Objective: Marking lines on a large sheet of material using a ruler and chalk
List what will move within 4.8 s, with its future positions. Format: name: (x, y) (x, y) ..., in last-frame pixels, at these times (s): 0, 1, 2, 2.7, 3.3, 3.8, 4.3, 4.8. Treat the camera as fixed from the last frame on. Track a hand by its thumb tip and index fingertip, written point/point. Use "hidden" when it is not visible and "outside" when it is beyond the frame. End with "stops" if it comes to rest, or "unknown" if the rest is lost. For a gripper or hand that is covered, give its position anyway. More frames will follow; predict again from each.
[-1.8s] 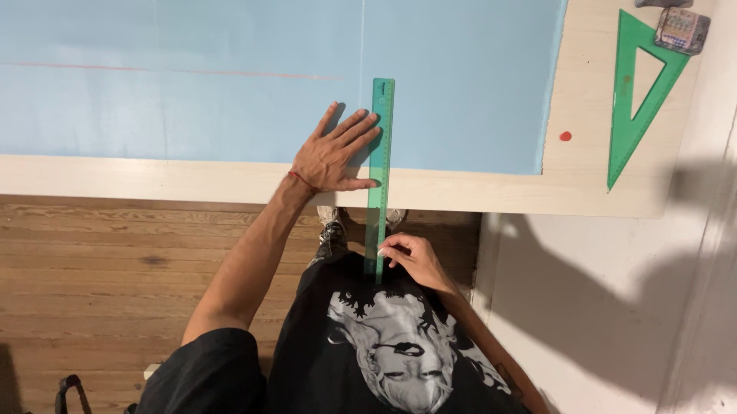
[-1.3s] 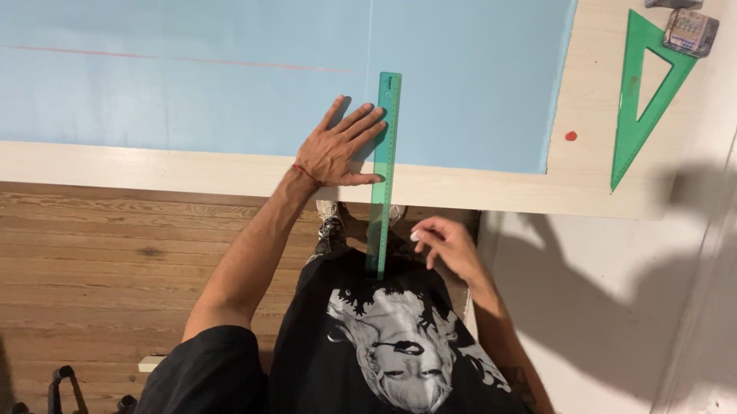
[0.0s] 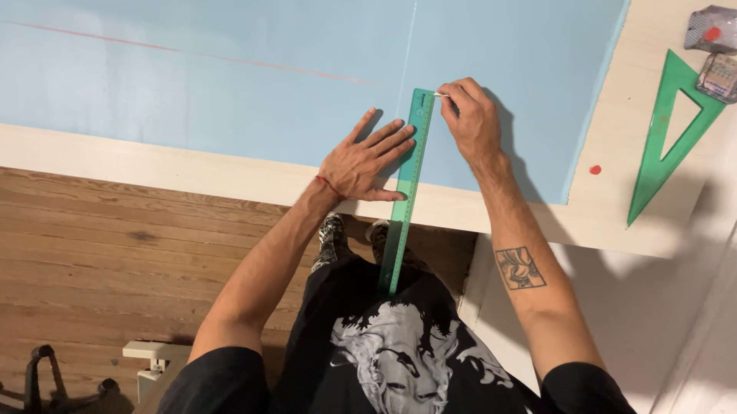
green straight ruler: (407, 191) (403, 192) (403, 194) (496, 208) (505, 206) (506, 204) stops
white tailor's chalk: (441, 94) (440, 97) (398, 268) (470, 258) (483, 268) (481, 267) (548, 232) (550, 110)
left hand: (408, 201)/(416, 140) (405, 200)/(404, 147) (406, 199)/(407, 144) (504, 222)/(525, 171) (506, 221)/(527, 163) (507, 221)/(528, 163) (506, 219)/(525, 163) (507, 217)/(524, 158)
right hand: (445, 95)/(441, 92) (444, 96)/(443, 95) (400, 271)/(399, 266) (471, 257)/(466, 255) (482, 267)/(477, 265) (479, 269)/(476, 265) (553, 226)/(551, 223) (553, 109)/(549, 107)

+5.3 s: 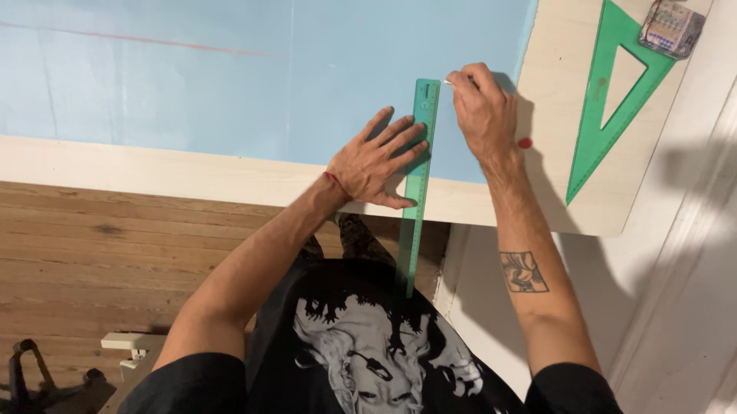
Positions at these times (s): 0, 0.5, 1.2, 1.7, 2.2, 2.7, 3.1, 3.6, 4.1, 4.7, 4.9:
green straight ruler: (417, 189) (416, 191) (416, 192) (415, 197) (417, 202) (388, 141) (382, 115) (384, 93) stops
white tailor's chalk: (448, 83) (456, 87) (448, 86) (525, 91) (550, 117) stops
red tailor's chalk: (525, 143) (525, 143) (525, 143) (524, 146) (523, 149) (500, 148) (482, 147) (457, 145) stops
left hand: (415, 209)/(425, 143) (414, 209)/(426, 147) (416, 210)/(425, 149) (415, 211)/(426, 150) (419, 216)/(421, 152) (356, 171)/(331, 127) (354, 169)/(346, 120) (356, 166)/(341, 99) (358, 162)/(344, 98) stops
right hand: (459, 78)/(453, 81) (455, 82)/(454, 80) (449, 80)/(445, 81) (522, 88)/(530, 83) (520, 154)/(525, 143) (498, 192)/(502, 185) (440, 162)/(447, 161) (444, 143)/(450, 144) stops

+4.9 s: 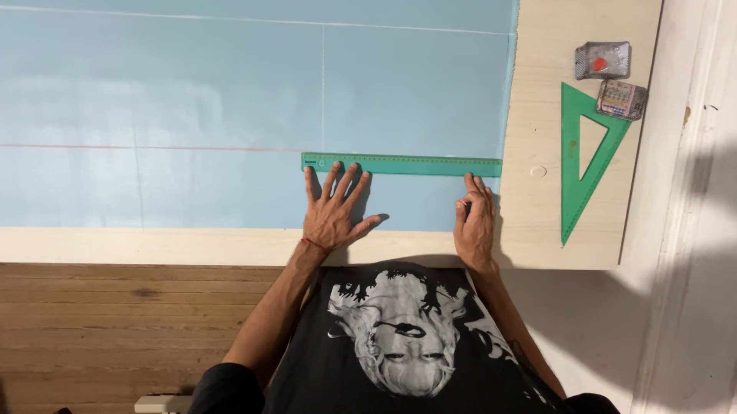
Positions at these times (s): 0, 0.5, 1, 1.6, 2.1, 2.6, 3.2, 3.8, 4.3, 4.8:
green straight ruler: (402, 164) (402, 164) (403, 165) (404, 164) (400, 166) (396, 168) (398, 164) (402, 180) (404, 186) (411, 185)
red tailor's chalk: (466, 204) (466, 203) (466, 203) (448, 175) (324, 150) (305, 156) (415, 153) (542, 137) stops
left hand: (383, 218)/(371, 173) (384, 219)/(372, 174) (384, 218)/(372, 173) (386, 217)/(373, 172) (384, 220)/(369, 177) (381, 219)/(367, 177) (385, 223)/(371, 174) (380, 224)/(371, 191) (370, 192)/(375, 184) (380, 184)/(379, 186)
right hand: (456, 200)/(461, 200) (458, 200)/(463, 199) (458, 199)/(463, 199) (452, 173)/(457, 169) (323, 150)/(320, 147) (311, 153)/(314, 155) (427, 159)/(428, 163) (542, 135)/(545, 130) (542, 149)/(548, 142) (479, 206)/(498, 174)

